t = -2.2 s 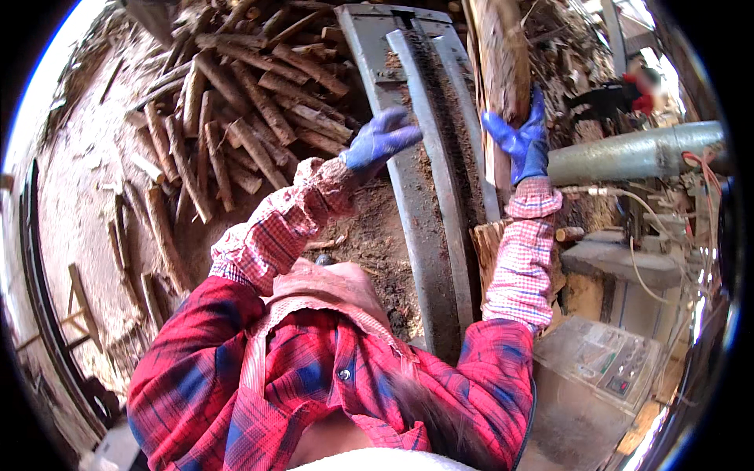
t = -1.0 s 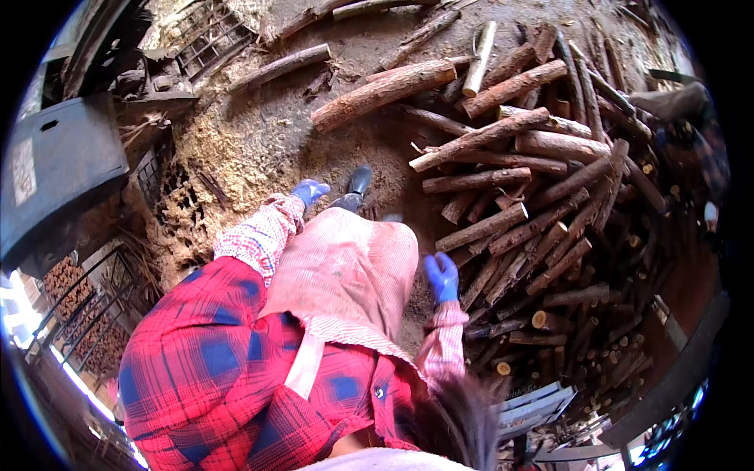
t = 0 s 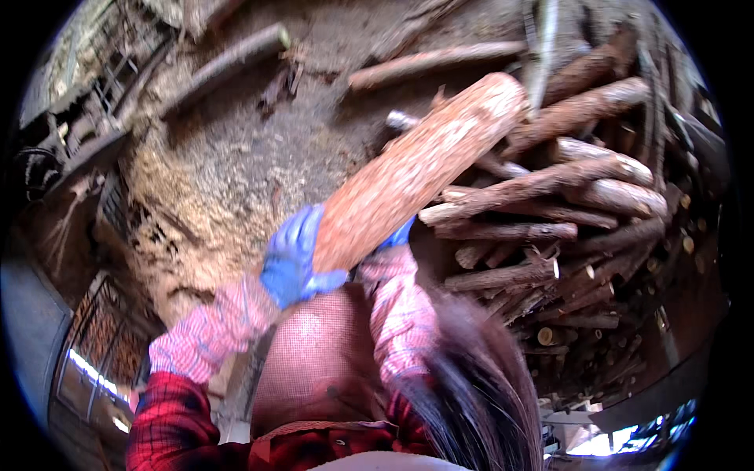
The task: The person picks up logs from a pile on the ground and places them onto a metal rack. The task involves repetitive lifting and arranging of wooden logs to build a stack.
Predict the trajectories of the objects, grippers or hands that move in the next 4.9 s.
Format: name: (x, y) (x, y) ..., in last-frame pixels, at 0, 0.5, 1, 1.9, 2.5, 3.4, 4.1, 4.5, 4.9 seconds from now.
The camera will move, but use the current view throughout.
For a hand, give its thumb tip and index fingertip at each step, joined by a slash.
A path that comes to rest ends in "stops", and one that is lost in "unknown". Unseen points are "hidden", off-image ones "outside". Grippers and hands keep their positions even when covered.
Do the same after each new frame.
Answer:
long thick reddish log: (418, 171) outside outside outside outside stops
thick pinkish-brown log: (622, 198) (622, 198) (622, 198) (622, 198) (622, 198) (600, 185) (596, 331) outside outside
left hand: (343, 275)/(319, 209) outside/(499, 461) outside (349, 394)/(337, 364) (401, 328)/(384, 302) (579, 133)/(573, 134) (585, 267)/(572, 268) (506, 417)/(496, 407) outside
right hand: (431, 222)/(419, 194) outside/(528, 458) outside outside outside/(428, 454) (483, 319)/(488, 313) (559, 355)/(537, 328) outside/(438, 455) outside

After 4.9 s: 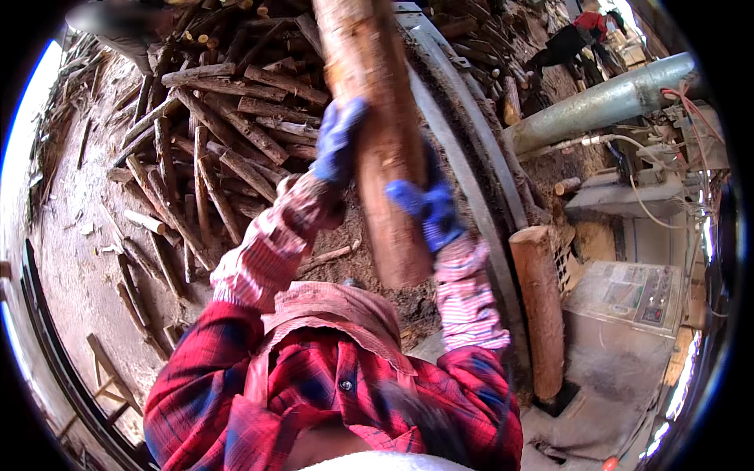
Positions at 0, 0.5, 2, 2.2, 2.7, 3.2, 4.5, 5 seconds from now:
thick pinkish-brown log: (379, 130) (493, 164) hidden hidden (433, 190) hidden hidden hidden
tan log with flaky bark: hidden hidden (248, 205) (250, 219) (253, 192) (505, 119) hidden hidden
left hand: (358, 102)/(366, 94) (345, 236)/(324, 222) (251, 218)/(252, 220) (250, 229)/(252, 233) (261, 211)/(261, 205) (419, 182)/(399, 142) (267, 312)/(270, 315) (320, 357)/(322, 361)
right hand: (390, 188)/(419, 135) (500, 209)/(525, 170) (254, 222)/(261, 204) (263, 230)/(269, 224) (270, 221)/(273, 220) (494, 147)/(527, 102) (326, 218)/(337, 202) (291, 200)/(293, 192)

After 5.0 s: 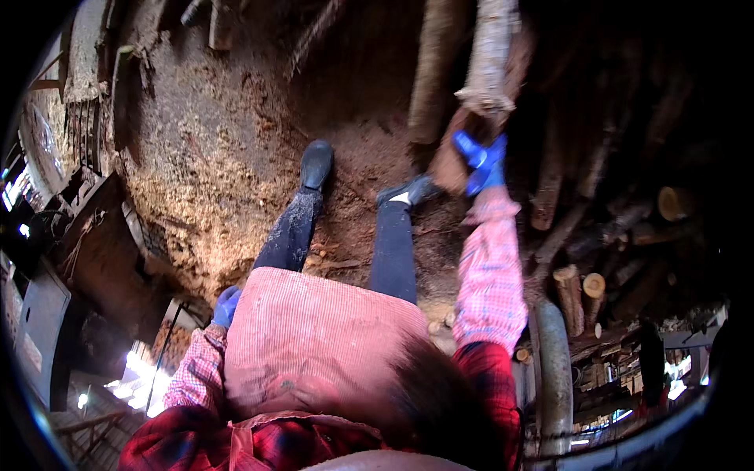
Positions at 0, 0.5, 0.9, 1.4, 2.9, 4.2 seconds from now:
reddish-brown bark log: (469, 127) outside hidden outside hidden hidden
straight light brown log: (436, 65) hidden hidden hidden (359, 156) outside
left hand: (238, 297)/(238, 291) (311, 438)/outside outside outside (247, 229)/(245, 210) (182, 324)/(169, 273)
right hand: (454, 136)/(473, 119) outside outside outside (343, 225)/(350, 207) outside

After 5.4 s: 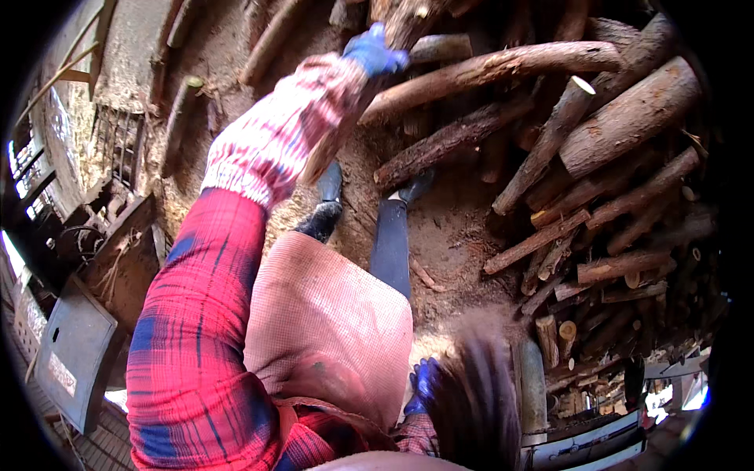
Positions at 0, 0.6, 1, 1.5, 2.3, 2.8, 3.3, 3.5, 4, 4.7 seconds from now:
long slim knobby log: (371, 82) hidden outside outside outside stops
slim smooth reddish log: (273, 38) (273, 38) (273, 38) (273, 38) (273, 38) (273, 38) (291, 19) (236, 58) (131, 358) outside
pale whitish log: outside outside outside outside outside outside outside (301, 32) (203, 299) outside
left hand: (410, 63)/(387, 36) (240, 398)/(281, 419) outside outside (234, 278)/(234, 249) (230, 123)/(230, 118) (293, 90)/(280, 73) (248, 104)/(273, 111) (195, 320)/(225, 314) (347, 463)/(347, 442)
right hand: (397, 358)/(408, 349) (326, 433)/(358, 419) outside outside (336, 403)/(364, 382) (368, 129)/(392, 121) (359, 2)/(374, 9) (315, 104)/(332, 103) (236, 346)/(257, 312) outside

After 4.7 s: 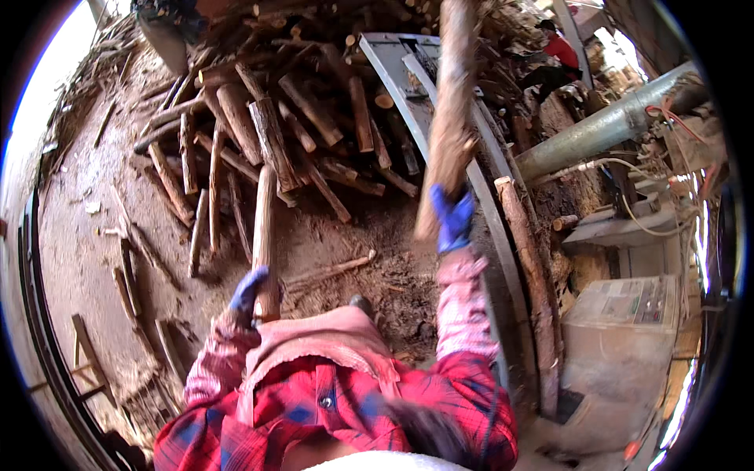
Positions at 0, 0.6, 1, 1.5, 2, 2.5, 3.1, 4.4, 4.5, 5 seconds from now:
slim smooth reddish log: (266, 235) (440, 118) (490, 66) (481, 191) (427, 185) (505, 47) (450, 98) hidden hidden hidden
pale whitish log: (450, 118) (470, 126) (482, 147) (516, 197) (516, 197) (516, 197) hidden hidden hidden hidden
crooked orange-brown knotted log: (127, 304) (127, 304) (127, 304) (127, 304) (127, 304) (127, 304) (127, 304) (127, 304) (130, 324) (127, 329)
curved grey-brown log: (130, 274) (130, 274) (130, 274) (130, 274) (130, 274) (130, 274) (130, 274) (130, 274) (130, 274) (129, 307)
left hand: (262, 269)/(275, 279) (431, 156)/(395, 128) (480, 124)/(466, 78) (456, 246)/(449, 236) (424, 194)/(425, 196) (485, 181)/(454, 139) (278, 385)/(278, 388) (152, 343)/(142, 350) (152, 339)/(139, 342) (142, 343)/(153, 337)
right hand: (430, 189)/(451, 167) (480, 175)/(497, 156) (491, 202)/(508, 184) (489, 215)/(491, 205) (431, 266)/(448, 228) (498, 91)/(508, 77) (466, 131)/(485, 120) (138, 289)/(142, 290) (137, 295)/(138, 291) (150, 305)/(156, 311)

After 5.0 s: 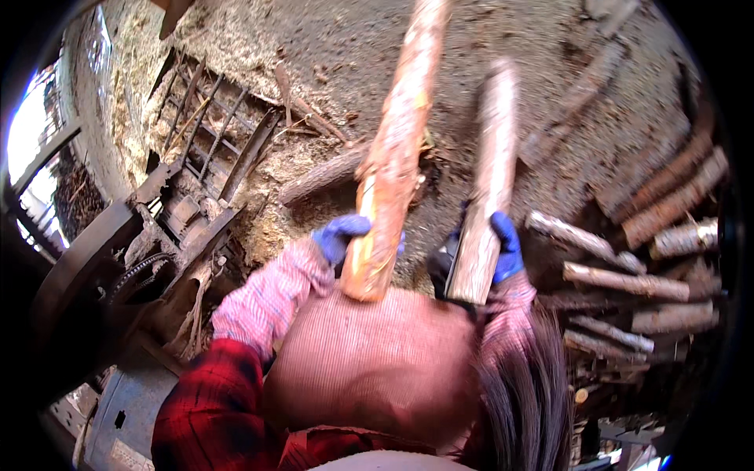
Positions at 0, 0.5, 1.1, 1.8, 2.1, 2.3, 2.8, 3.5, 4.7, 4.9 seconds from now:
crooked orange-brown knotted log: (395, 153) (429, 411) (420, 453) outside outside outside outside outside outside outside
curved grey-brown log: (489, 183) (512, 457) outside outside outside outside outside outside hidden hidden
left hand: (373, 216)/(401, 204) (391, 399)/(408, 387) (428, 447)/(428, 438) outside outside outside outside outside (376, 391)/(371, 379) (382, 402)/(377, 388)
right hand: (492, 210)/(472, 203) (497, 419)/(482, 401) outside outside outside outside outside outside outside (489, 446)/(490, 443)

